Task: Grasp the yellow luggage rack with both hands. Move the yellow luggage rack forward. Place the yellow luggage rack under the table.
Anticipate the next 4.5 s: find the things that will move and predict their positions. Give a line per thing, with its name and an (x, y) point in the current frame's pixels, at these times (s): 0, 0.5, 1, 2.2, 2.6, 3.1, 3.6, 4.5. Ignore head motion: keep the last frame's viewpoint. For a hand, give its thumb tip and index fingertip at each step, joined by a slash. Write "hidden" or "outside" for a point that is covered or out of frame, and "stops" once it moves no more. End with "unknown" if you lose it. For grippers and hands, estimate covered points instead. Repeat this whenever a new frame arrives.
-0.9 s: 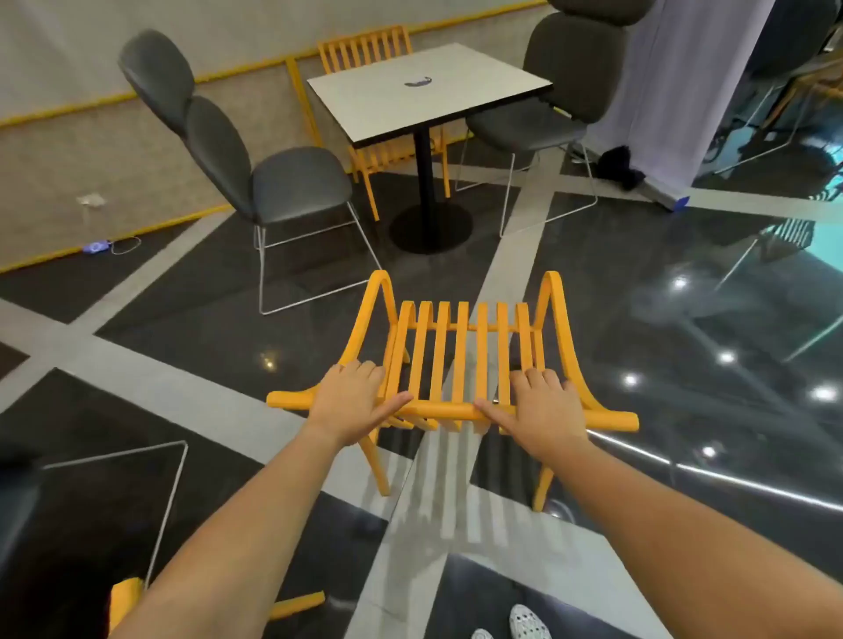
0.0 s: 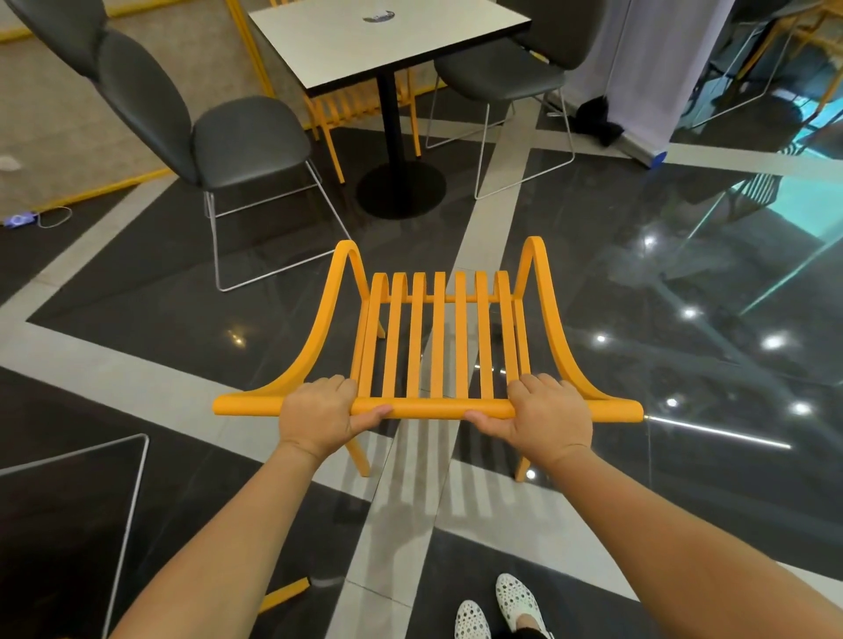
yellow slatted chair (luggage rack): (439, 349) (440, 336) (457, 291) (503, 144) (500, 111) (498, 90) (493, 86) (490, 79)
left hand: (387, 395)/(342, 410) (396, 378)/(353, 396) (421, 327)/(378, 352) (492, 164)/(457, 198) (498, 128)/(467, 161) (505, 100)/(477, 134) (500, 102)/(476, 127) (483, 89)/(456, 123)
right hand: (468, 404)/(516, 410) (477, 385)/(522, 393) (496, 332)/(539, 341) (541, 156)/(569, 163) (540, 119)/(564, 127) (540, 94)/(559, 105) (537, 88)/(555, 98) (518, 95)/(539, 99)

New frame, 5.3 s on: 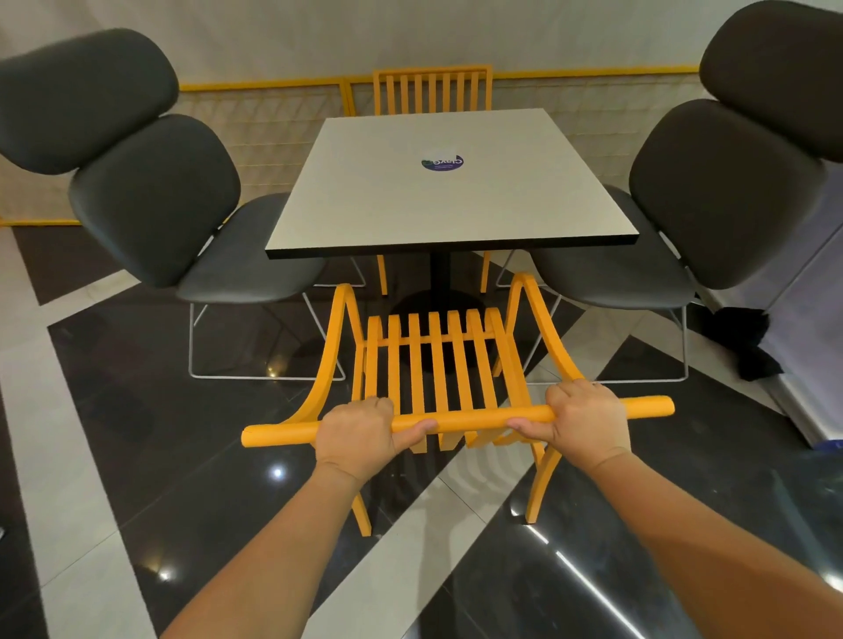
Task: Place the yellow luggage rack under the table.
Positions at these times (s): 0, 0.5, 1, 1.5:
yellow slatted chair (luggage rack): (439, 374) (435, 359) (443, 350) (445, 349)
left hand: (428, 413)/(377, 435) (414, 389)/(366, 412) (426, 380)/(378, 400) (413, 375)/(368, 399)
right hand: (511, 409)/(560, 420) (492, 391)/(540, 403) (501, 377)/(547, 390) (489, 377)/(533, 392)

